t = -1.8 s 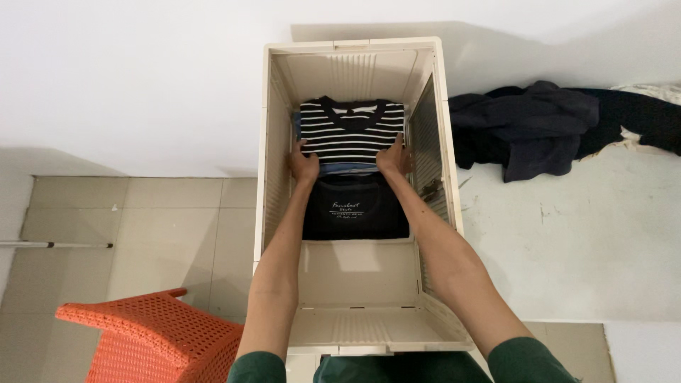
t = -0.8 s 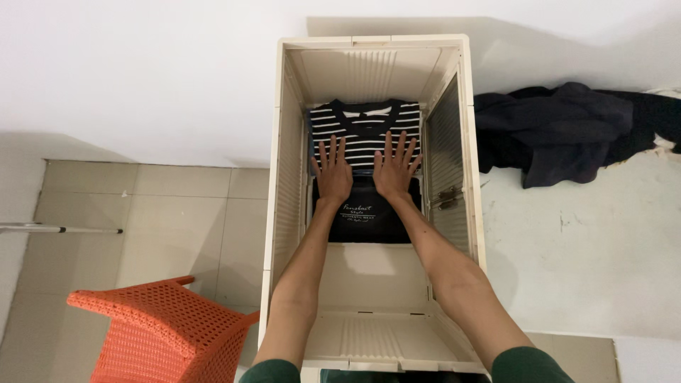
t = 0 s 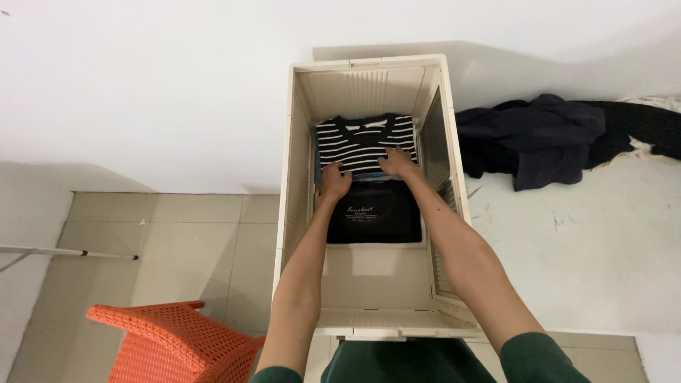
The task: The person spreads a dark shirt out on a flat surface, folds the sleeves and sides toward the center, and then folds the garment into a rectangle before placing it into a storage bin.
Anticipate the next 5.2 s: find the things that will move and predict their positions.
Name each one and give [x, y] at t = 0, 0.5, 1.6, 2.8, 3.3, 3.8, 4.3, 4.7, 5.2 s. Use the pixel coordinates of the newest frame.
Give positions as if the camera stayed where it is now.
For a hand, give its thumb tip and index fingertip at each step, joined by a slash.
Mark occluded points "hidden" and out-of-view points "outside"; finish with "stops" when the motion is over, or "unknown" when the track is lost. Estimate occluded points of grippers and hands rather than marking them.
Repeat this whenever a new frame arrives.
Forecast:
navy blue T-shirt: [545, 136] [545, 136] [545, 136] [545, 136] [545, 136] [541, 131] [538, 137] [569, 130] [649, 139]
left hand: [347, 174]/[340, 164] [394, 152]/[395, 147] [576, 265]/[575, 258] [496, 257]/[491, 236] [503, 254]/[492, 227] [503, 254]/[493, 226] [498, 260]/[491, 233] stops
right hand: [378, 158]/[387, 144] [412, 136]/[408, 127] [538, 248]/[534, 241] [550, 246]/[547, 232] [564, 157]/[596, 133] [553, 162]/[562, 152] [571, 156]/[583, 150] [608, 123]/[609, 119] outside

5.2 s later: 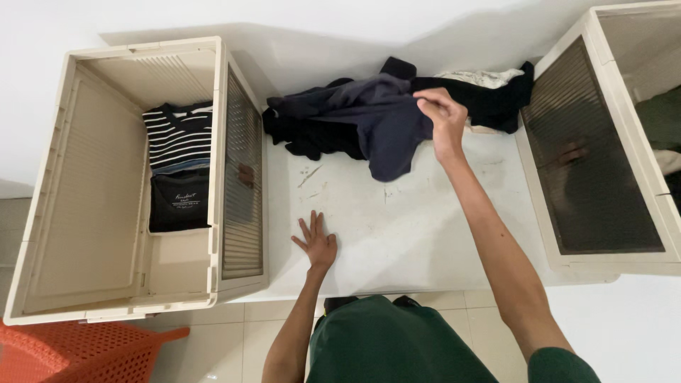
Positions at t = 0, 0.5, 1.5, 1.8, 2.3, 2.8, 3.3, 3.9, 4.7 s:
navy blue T-shirt: [378, 117] [372, 153] [387, 178] [412, 203] [431, 200] [434, 207] [439, 199] [439, 199] [433, 207]
crumpled black garment: [312, 135] [312, 135] [312, 135] [312, 135] [312, 135] [312, 135] [312, 135] [310, 115] [313, 116]
left hand: [332, 238]/[319, 215] [338, 240]/[323, 219] [349, 217]/[344, 208] [350, 189]/[351, 186] [357, 203]/[353, 200] [364, 221]/[354, 214] [343, 186]/[338, 164] [314, 151]/[305, 133] [361, 239]/[344, 213]
right hand: [419, 105]/[416, 99] [405, 201]/[403, 198] [434, 190]/[444, 184] [465, 218]/[468, 214] [497, 206]/[508, 201] [424, 200]/[428, 183] [376, 178]/[373, 159] [356, 155]/[355, 140] [491, 197]/[499, 189]

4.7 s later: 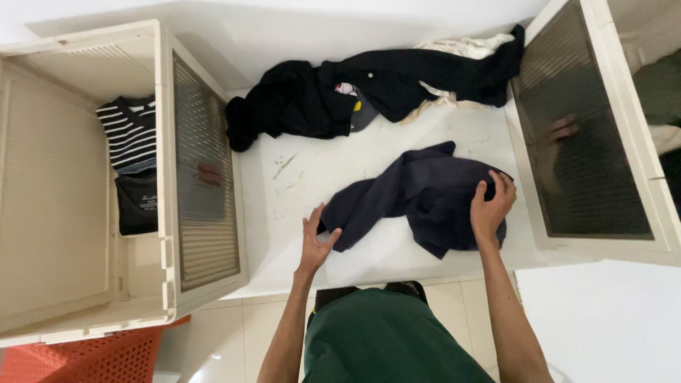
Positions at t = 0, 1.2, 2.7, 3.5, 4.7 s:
navy blue T-shirt: [420, 195] [401, 209] [393, 209] [392, 211] [381, 195]
left hand: [343, 233]/[325, 206] [341, 247]/[319, 240] [298, 185]/[294, 182] [284, 182]/[288, 182] [271, 156]/[278, 158]
right hand: [478, 183]/[487, 174] [476, 211]/[482, 199] [489, 156]/[481, 162] [520, 106]/[518, 125] [469, 122]/[455, 129]

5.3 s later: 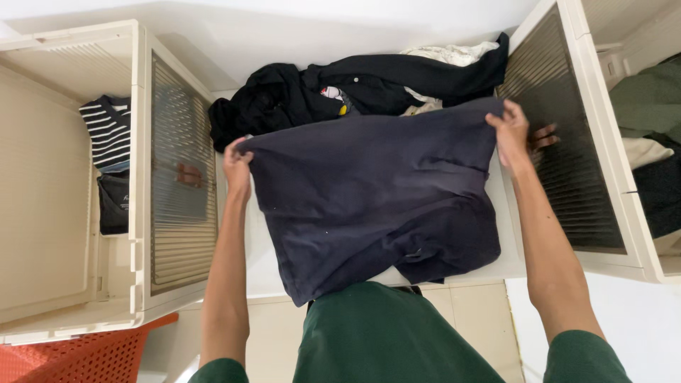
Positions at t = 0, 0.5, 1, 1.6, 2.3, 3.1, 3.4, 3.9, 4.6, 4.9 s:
navy blue T-shirt: [370, 197] [370, 195] [362, 171] [361, 191] [365, 207] [361, 215] [362, 221] [357, 218] [361, 238] [370, 253]
left hand: [253, 154]/[244, 142] [263, 166]/[262, 147] [257, 144]/[237, 110] [321, 245]/[297, 228] [300, 268]/[280, 249] [302, 288]/[279, 268] [287, 295]/[267, 272] [284, 300]/[265, 278] [272, 292]/[266, 284] [254, 274]/[251, 274]
right hand: [485, 117]/[499, 99] [479, 131]/[473, 104] [475, 107]/[492, 76] [451, 205]/[459, 190] [475, 255]/[482, 243] [473, 261]/[467, 257] [482, 281]/[488, 290] [479, 273]/[483, 274] [467, 282]/[477, 273] [491, 259]/[500, 251]

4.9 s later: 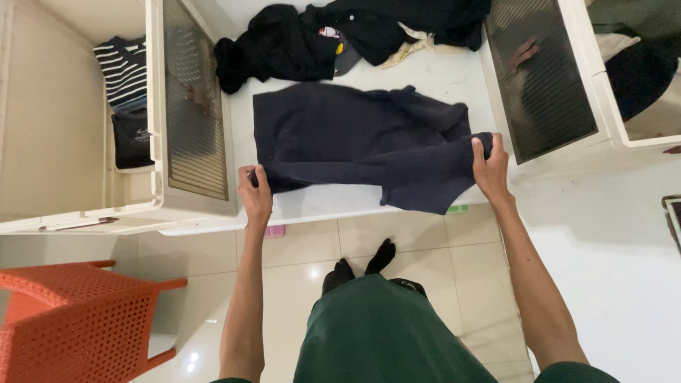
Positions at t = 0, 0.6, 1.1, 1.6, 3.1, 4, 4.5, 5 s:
navy blue T-shirt: [364, 144] [367, 155] [370, 177] [365, 133] [360, 125] [356, 134] [360, 133] [362, 135]
left hand: [260, 168]/[257, 172] [295, 209]/[289, 190] [281, 186]/[276, 183] [246, 96]/[242, 96] [257, 163]/[249, 166] [276, 203]/[267, 201] [281, 207]/[268, 202] [277, 215]/[264, 208]
right hand: [474, 141]/[482, 138] [443, 182]/[454, 151] [460, 164]/[472, 162] [467, 63]/[466, 60] [465, 143]/[467, 136] [452, 150]/[459, 145] [460, 186]/[476, 177] [450, 192]/[469, 186]

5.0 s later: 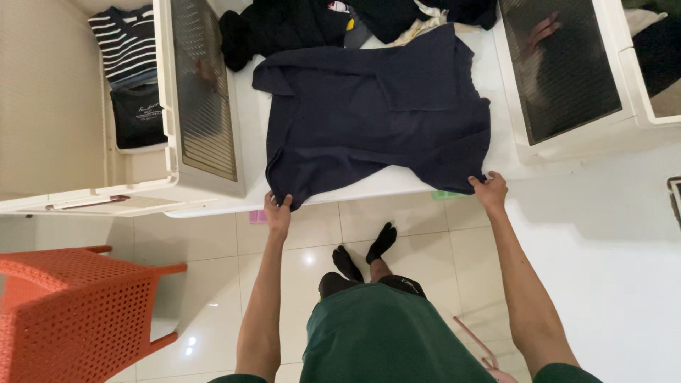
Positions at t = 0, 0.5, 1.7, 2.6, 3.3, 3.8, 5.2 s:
left hand: [288, 195]/[274, 187] [262, 197]/[251, 184] [311, 185]/[305, 170] [308, 182]/[289, 166] [288, 93]/[283, 85] [253, 59]/[256, 67] [307, 140]/[290, 125]
right hand: [467, 174]/[486, 169] [495, 176]/[496, 179] [474, 170]/[476, 170] [442, 157]/[449, 142] [464, 62]/[462, 67] outside [434, 126]/[448, 106]

